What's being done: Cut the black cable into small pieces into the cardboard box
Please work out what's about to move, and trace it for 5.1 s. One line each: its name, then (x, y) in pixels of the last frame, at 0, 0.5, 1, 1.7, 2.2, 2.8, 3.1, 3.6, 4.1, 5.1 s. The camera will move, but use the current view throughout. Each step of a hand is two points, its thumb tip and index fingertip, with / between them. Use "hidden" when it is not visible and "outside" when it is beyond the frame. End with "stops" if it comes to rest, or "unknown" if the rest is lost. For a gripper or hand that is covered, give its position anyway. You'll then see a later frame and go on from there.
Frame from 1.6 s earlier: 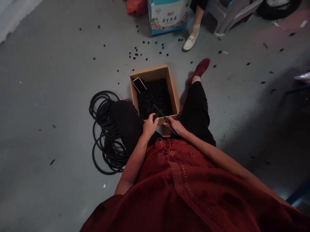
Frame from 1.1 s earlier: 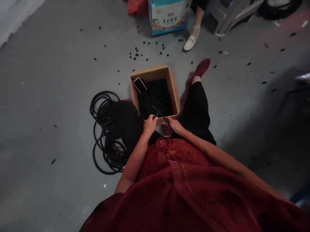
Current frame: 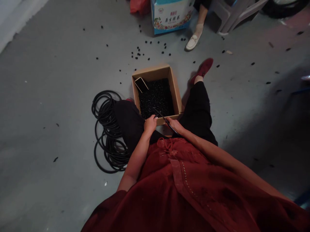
black scissors: (165, 119) (169, 116) (171, 118) (168, 120) (168, 119) (167, 119) (167, 119) (165, 120) (169, 118) (170, 123)
black cable: (156, 116) (154, 115) (155, 113) (156, 115) (157, 115) (157, 115) (157, 116) (157, 116) (156, 116) (153, 123)
right hand: (164, 124)/(165, 121) (166, 120)/(167, 119) (169, 125)/(169, 120) (166, 127)/(167, 120) (165, 127)/(166, 119) (166, 125)/(166, 121) (166, 124)/(166, 122) (163, 124)/(166, 122) (166, 121)/(168, 121) (169, 129)/(170, 125)

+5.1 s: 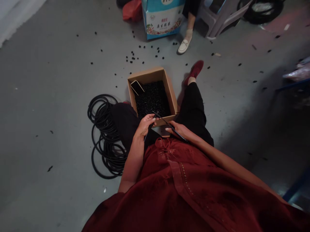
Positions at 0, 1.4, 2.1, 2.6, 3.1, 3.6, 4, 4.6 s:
black scissors: (167, 123) (166, 122) (166, 122) (163, 123) (161, 123) (161, 122) (161, 121) (168, 111)
right hand: (166, 129)/(167, 126) (165, 129)/(165, 124) (163, 129)/(162, 120) (160, 131)/(161, 123) (160, 128)/(162, 126) (160, 126)/(162, 124) (159, 124)/(162, 123) (162, 119)/(164, 115)

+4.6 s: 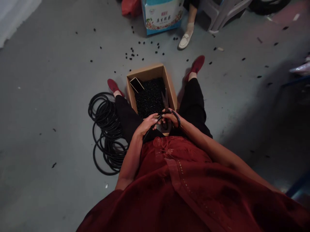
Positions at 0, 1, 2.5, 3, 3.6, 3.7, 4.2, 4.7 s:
black scissors: (167, 108) (168, 109) (160, 118) (160, 118) (163, 114) (165, 113) (161, 117) (162, 120)
black cable: (153, 124) (150, 119) (147, 124) (147, 123) (145, 122) (143, 121) (141, 109) (150, 116)
left hand: (158, 120)/(158, 114) (152, 118)/(153, 116) (152, 118)/(152, 115) (153, 117)/(153, 115) (148, 114)/(149, 115) (146, 114)/(148, 113) (142, 110)/(144, 109) (151, 117)/(152, 113)
right hand: (161, 115)/(163, 112) (166, 117)/(165, 110) (160, 123)/(160, 121) (159, 122)/(161, 120) (160, 119)/(162, 118) (162, 117)/(163, 116) (159, 122)/(160, 118) (158, 125)/(159, 118)

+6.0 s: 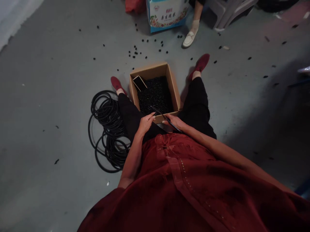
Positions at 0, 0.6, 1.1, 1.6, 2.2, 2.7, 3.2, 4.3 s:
black cable: (153, 115) (153, 115) (152, 115) (150, 116) (151, 121) stops

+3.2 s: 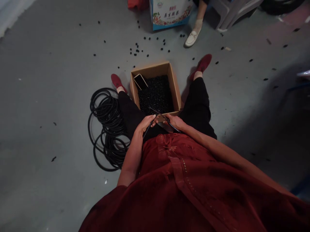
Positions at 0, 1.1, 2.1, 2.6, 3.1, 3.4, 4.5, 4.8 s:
left hand: (157, 115)/(159, 118) (159, 114)/(157, 118) (154, 116)/(155, 113) (154, 116)/(155, 112) (155, 115)/(155, 112) (156, 117)/(157, 113) (158, 119)/(160, 116) (158, 119)/(159, 116)

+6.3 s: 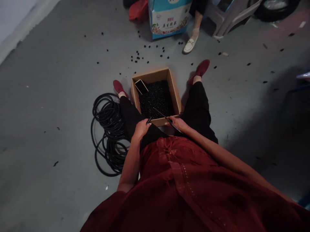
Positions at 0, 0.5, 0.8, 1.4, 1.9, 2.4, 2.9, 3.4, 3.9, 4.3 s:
black cable: (149, 121) (153, 113) (153, 115) (154, 116) (155, 117) (155, 120) (155, 121) (155, 120) (155, 120) (153, 118)
left hand: (151, 125)/(152, 122) (153, 115)/(155, 111) (155, 117)/(155, 113) (157, 116)/(157, 113) (159, 118)/(160, 115) (159, 119)/(161, 119) (159, 120)/(161, 121) (157, 122)/(157, 122) (157, 122)/(157, 122) (154, 120)/(155, 118)

